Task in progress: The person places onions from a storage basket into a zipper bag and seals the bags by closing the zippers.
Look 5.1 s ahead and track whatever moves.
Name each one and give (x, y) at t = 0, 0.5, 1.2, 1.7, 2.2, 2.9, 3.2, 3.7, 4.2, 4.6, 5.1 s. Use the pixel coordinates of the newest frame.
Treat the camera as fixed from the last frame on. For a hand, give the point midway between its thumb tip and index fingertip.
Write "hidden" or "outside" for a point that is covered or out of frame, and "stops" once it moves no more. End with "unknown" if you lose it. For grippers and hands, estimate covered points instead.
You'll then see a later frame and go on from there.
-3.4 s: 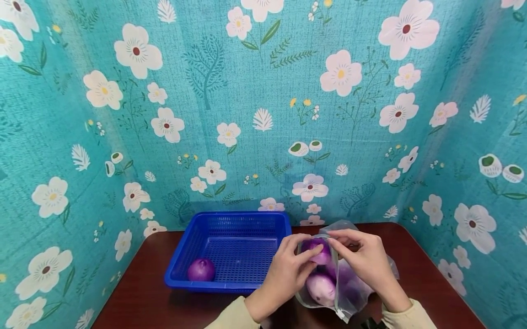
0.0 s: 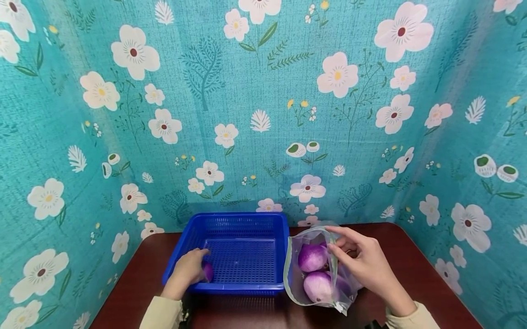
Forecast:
small purple onion: (202, 271) (205, 268) (218, 244) (249, 258) (280, 269) (305, 255) (306, 250) (309, 250) (309, 241) stops
left hand: (213, 268) (215, 268) (228, 244) (258, 258) (291, 272) (314, 260) (310, 254) (311, 254) (310, 244) (308, 236) (304, 244)

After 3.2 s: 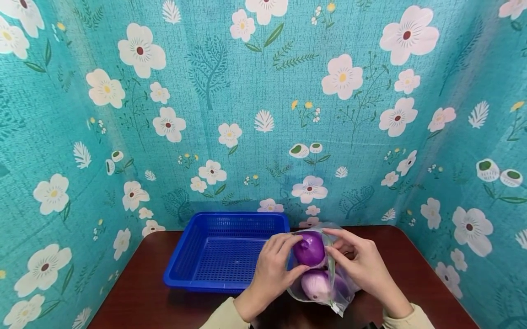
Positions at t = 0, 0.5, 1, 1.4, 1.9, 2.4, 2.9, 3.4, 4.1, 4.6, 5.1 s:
clear zipper bag with green cartoon print: (327, 271) (325, 270) (323, 268) (326, 264) (323, 269) (322, 268) (320, 268) (323, 270) (326, 267) (326, 265) (325, 259)
small purple onion: (310, 249) (312, 250) (312, 240) stops
left hand: (311, 254) (313, 255) (312, 245) (310, 237) (306, 244) (301, 240) (296, 238) (296, 236) (293, 235) (290, 236) (289, 232)
right hand: (330, 241) (330, 240) (333, 235) (341, 232) (333, 237) (331, 238) (331, 238) (329, 244) (345, 314) (352, 302) (360, 290)

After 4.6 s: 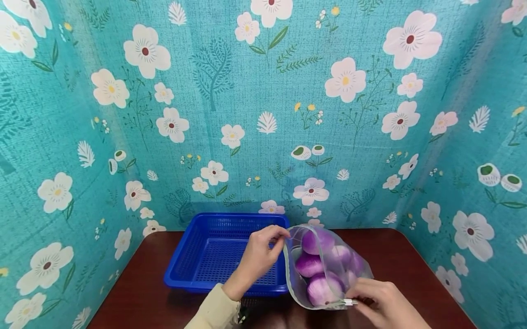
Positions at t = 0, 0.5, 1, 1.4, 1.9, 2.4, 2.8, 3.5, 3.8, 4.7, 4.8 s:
clear zipper bag with green cartoon print: (328, 267) (327, 262) (328, 262) (329, 258) (341, 256) (345, 260) (346, 259) (345, 262) stops
left hand: (291, 237) (290, 234) (289, 235) (288, 228) (293, 217) (295, 209) (296, 207) (295, 209) (294, 209) (343, 233) (359, 235)
right hand: (354, 305) (362, 293) (367, 291) (379, 277) (406, 253) (415, 239) (421, 237) (417, 239) (413, 238) (405, 235) (403, 236)

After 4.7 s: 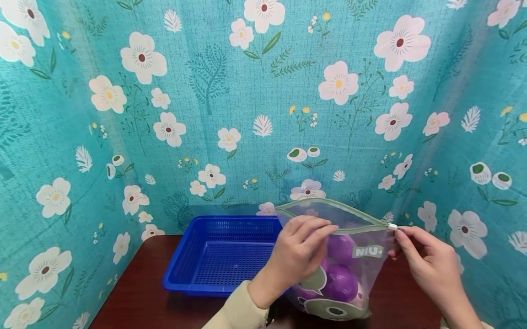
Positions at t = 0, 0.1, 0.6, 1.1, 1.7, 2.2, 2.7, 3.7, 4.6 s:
clear zipper bag with green cartoon print: (338, 261) (338, 261) (330, 265) (327, 266) (327, 266) (327, 266) (328, 267) (331, 267) (334, 267)
left hand: (337, 232) (353, 234) (390, 227) (386, 229) (386, 230) (384, 230) (378, 229) (363, 227) (350, 224)
right hand: (399, 234) (397, 234) (391, 235) (388, 236) (389, 236) (391, 236) (393, 237) (395, 237) (399, 237)

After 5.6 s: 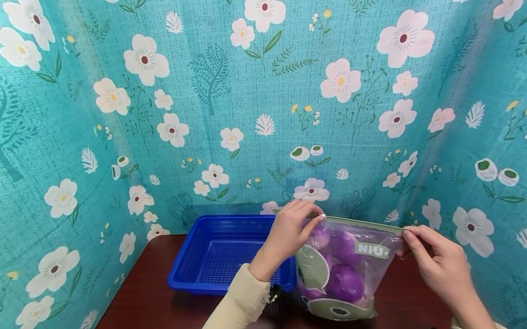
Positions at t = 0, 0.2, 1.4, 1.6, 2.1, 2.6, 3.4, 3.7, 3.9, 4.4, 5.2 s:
left hand: (328, 217) (324, 216) (303, 212) (301, 212) (296, 211) stops
right hand: (407, 234) (407, 235) (414, 233) (415, 234) (418, 234) (422, 236) (422, 236) (419, 239) (418, 244) (406, 260) (403, 254)

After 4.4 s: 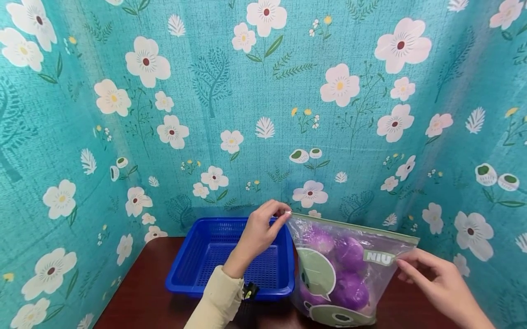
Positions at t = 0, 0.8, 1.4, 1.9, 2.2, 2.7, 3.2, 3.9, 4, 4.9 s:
clear zipper bag with green cartoon print: (343, 271) (343, 269) (358, 269) (361, 276) (358, 274) (354, 273) (351, 273) (343, 273) stops
left hand: (295, 215) (295, 214) (299, 217) (305, 223) (303, 223) (310, 228) (308, 229) (301, 235) (301, 237) (299, 242)
right hand: (404, 264) (402, 258) (419, 252) (414, 252) (407, 249) (403, 244) (391, 251) (381, 262) (380, 264) (375, 270)

